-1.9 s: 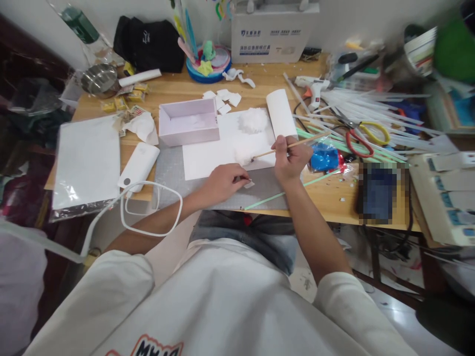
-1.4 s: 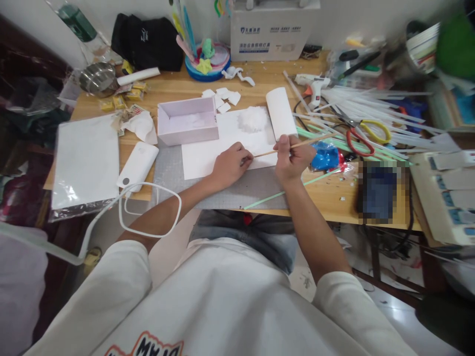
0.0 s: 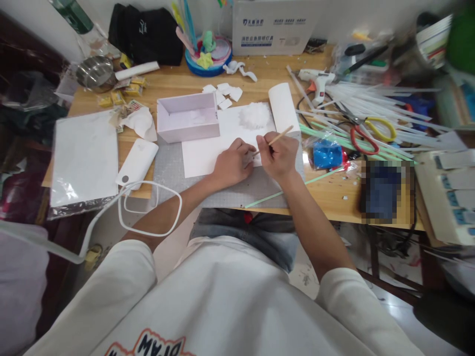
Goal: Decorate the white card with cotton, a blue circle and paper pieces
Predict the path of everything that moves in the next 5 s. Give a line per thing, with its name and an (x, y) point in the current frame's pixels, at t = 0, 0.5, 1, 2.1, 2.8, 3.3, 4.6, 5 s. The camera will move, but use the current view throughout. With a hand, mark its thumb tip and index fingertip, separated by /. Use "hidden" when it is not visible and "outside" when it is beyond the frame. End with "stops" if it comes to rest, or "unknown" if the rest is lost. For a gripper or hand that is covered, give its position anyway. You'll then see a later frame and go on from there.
thin wooden stick: (272, 140) (286, 146) (284, 146) (285, 147) (289, 144) (287, 150) (285, 148) (285, 146)
left hand: (249, 162)/(254, 153) (251, 153)/(253, 151) (212, 117)/(216, 115) (187, 102)/(187, 104) (253, 159)/(255, 161) (251, 156)/(253, 157) (254, 152)/(255, 153) (225, 130)/(230, 129)
right hand: (259, 137)/(267, 153) (284, 135)/(274, 152) (279, 135)/(273, 154) (279, 135)/(273, 153) (285, 133)/(275, 150) (277, 140)/(274, 157) (274, 139)/(271, 157) (274, 138)/(272, 156)

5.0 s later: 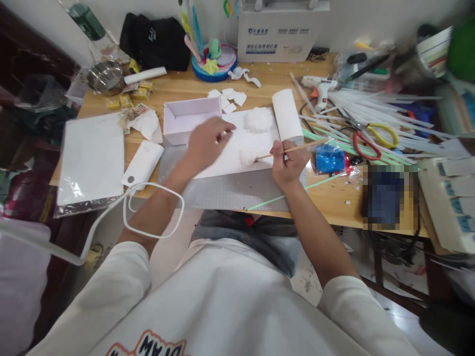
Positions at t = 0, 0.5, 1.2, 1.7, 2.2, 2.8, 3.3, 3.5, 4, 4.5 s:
thin wooden stick: (288, 150) (287, 150) (289, 153) (288, 150) (292, 155) (288, 154) (284, 149) (266, 142) (290, 194) (270, 185)
left hand: (230, 134)/(234, 132) (189, 126)/(188, 121) (238, 158)/(236, 154) (252, 165)/(256, 165) (253, 160)/(256, 161) (254, 160)/(256, 160) (245, 160)/(255, 156) (243, 161)/(252, 154) (257, 187)/(263, 169) (243, 186)/(249, 171)
right hand: (277, 142)/(275, 160) (277, 142)/(274, 159) (284, 141)/(275, 158) (281, 140)/(275, 157) (285, 145)/(276, 161) (273, 147)/(274, 163) (267, 145)/(273, 160) (254, 144)/(264, 159) (282, 175)/(274, 165) (264, 180)/(253, 173)

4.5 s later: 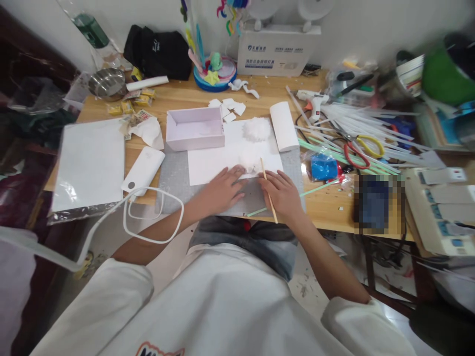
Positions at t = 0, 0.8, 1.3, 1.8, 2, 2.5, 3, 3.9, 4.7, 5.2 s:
thin wooden stick: (269, 191) (271, 178) (268, 185) (273, 179) (264, 175) (275, 172) (295, 135) (279, 176) stops
white card: (232, 151) (232, 151) (232, 151) (232, 151) (232, 151) (232, 149) (233, 152) (236, 152) (243, 154) (245, 156)
white cotton clump: (250, 163) (254, 166) (252, 160) (255, 165) (247, 162) (265, 151) stops
lilac open box: (195, 129) (195, 129) (195, 129) (195, 129) (195, 129) (195, 129) (174, 105) stops
white tissue roll: (284, 127) (284, 127) (284, 127) (284, 127) (284, 127) (284, 127) (282, 120) (297, 113) stops
left hand: (242, 192)/(248, 178) (248, 185)/(254, 174) (249, 187)/(256, 174) (246, 178)/(251, 163) (247, 187)/(253, 182) (225, 169)/(228, 156) (209, 140)/(205, 124) (216, 138)/(204, 122) (216, 150)/(203, 140) (215, 154)/(200, 148)
right hand: (263, 186)/(252, 179) (266, 181)/(255, 171) (266, 183)/(255, 177) (265, 176)/(256, 171) (262, 177)/(252, 170) (264, 176)/(264, 165) (277, 140)/(288, 126) (262, 177)/(274, 159) stops

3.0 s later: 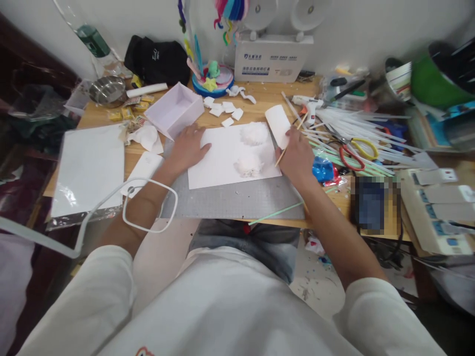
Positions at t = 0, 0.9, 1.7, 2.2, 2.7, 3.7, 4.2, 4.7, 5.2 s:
thin wooden stick: (292, 138) (278, 179) (279, 175) (279, 179) (290, 176) (285, 173) (285, 152) (282, 154) (278, 151)
white card: (232, 155) (235, 155) (242, 158) (244, 160) (246, 156) (250, 175) stops
white cotton clump: (249, 164) (249, 164) (249, 164) (249, 164) (249, 164) (249, 164) (249, 164) (263, 152) (259, 153)
white tissue roll: (279, 125) (293, 117) stops
left hand: (208, 144)/(204, 128) (215, 142)/(204, 127) (216, 154)/(203, 144) (215, 157)/(199, 152) (219, 156)/(209, 157) (232, 193)/(233, 175) (234, 189)/(235, 174) (234, 189)/(236, 174) (249, 173)/(248, 157)
right hand: (275, 143)/(285, 130) (261, 180)/(272, 163) (264, 174)/(274, 158) (263, 178)/(275, 161) (269, 173)/(287, 160) (270, 177)/(271, 162) (264, 163)/(274, 147) (270, 153)/(274, 139) (269, 151)/(275, 139)

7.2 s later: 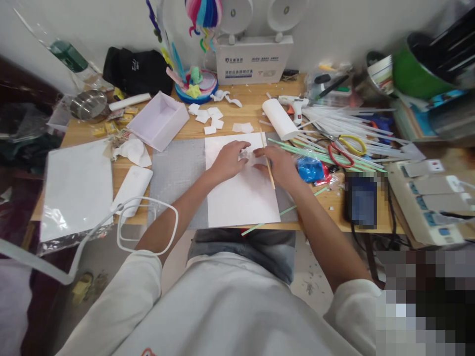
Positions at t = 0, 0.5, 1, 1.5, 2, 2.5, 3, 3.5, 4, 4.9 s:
thin wooden stick: (268, 163) (280, 174) (261, 177) (271, 197) stops
white cotton clump: (249, 156) (259, 166) (253, 163) (251, 157) (249, 158) (250, 160) (247, 157) (249, 159) (249, 159) (246, 158)
left hand: (245, 161)/(250, 149) (249, 188)/(251, 175) (246, 185)/(244, 170) (241, 178)/(237, 164) (241, 181)/(238, 166) stops
right hand: (259, 163)/(259, 158) (267, 169)/(260, 166) (266, 177)/(255, 169) (286, 186)/(273, 175) (260, 163)/(251, 152) (255, 167)/(253, 157) (255, 176)/(252, 162) (258, 171)/(256, 161) (260, 171)/(254, 163) (249, 165)/(246, 157)

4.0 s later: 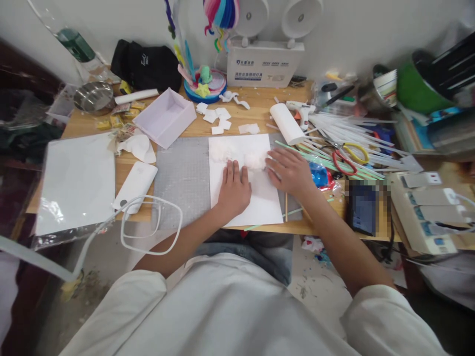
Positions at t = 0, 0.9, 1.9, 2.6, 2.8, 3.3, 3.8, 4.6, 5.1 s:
blue disc in clear bag: (318, 175) (318, 175) (318, 175) (318, 175) (318, 175) (314, 174) (322, 176) (263, 179) (263, 164)
left hand: (247, 184)/(244, 167) (247, 183)/(244, 167) (246, 171)/(252, 160) (233, 174)/(236, 163) (230, 163)/(231, 146) (239, 227)/(242, 205) (239, 222)/(245, 208) (250, 166)/(257, 166) (248, 163)/(253, 156)
right hand: (266, 173)/(260, 165) (256, 167)/(252, 159) (265, 172)/(262, 161) (268, 173)/(266, 163) (254, 183)/(250, 169) (314, 180)/(333, 167) (316, 173)/(326, 172) (262, 174)/(266, 166) (260, 164)/(260, 151)

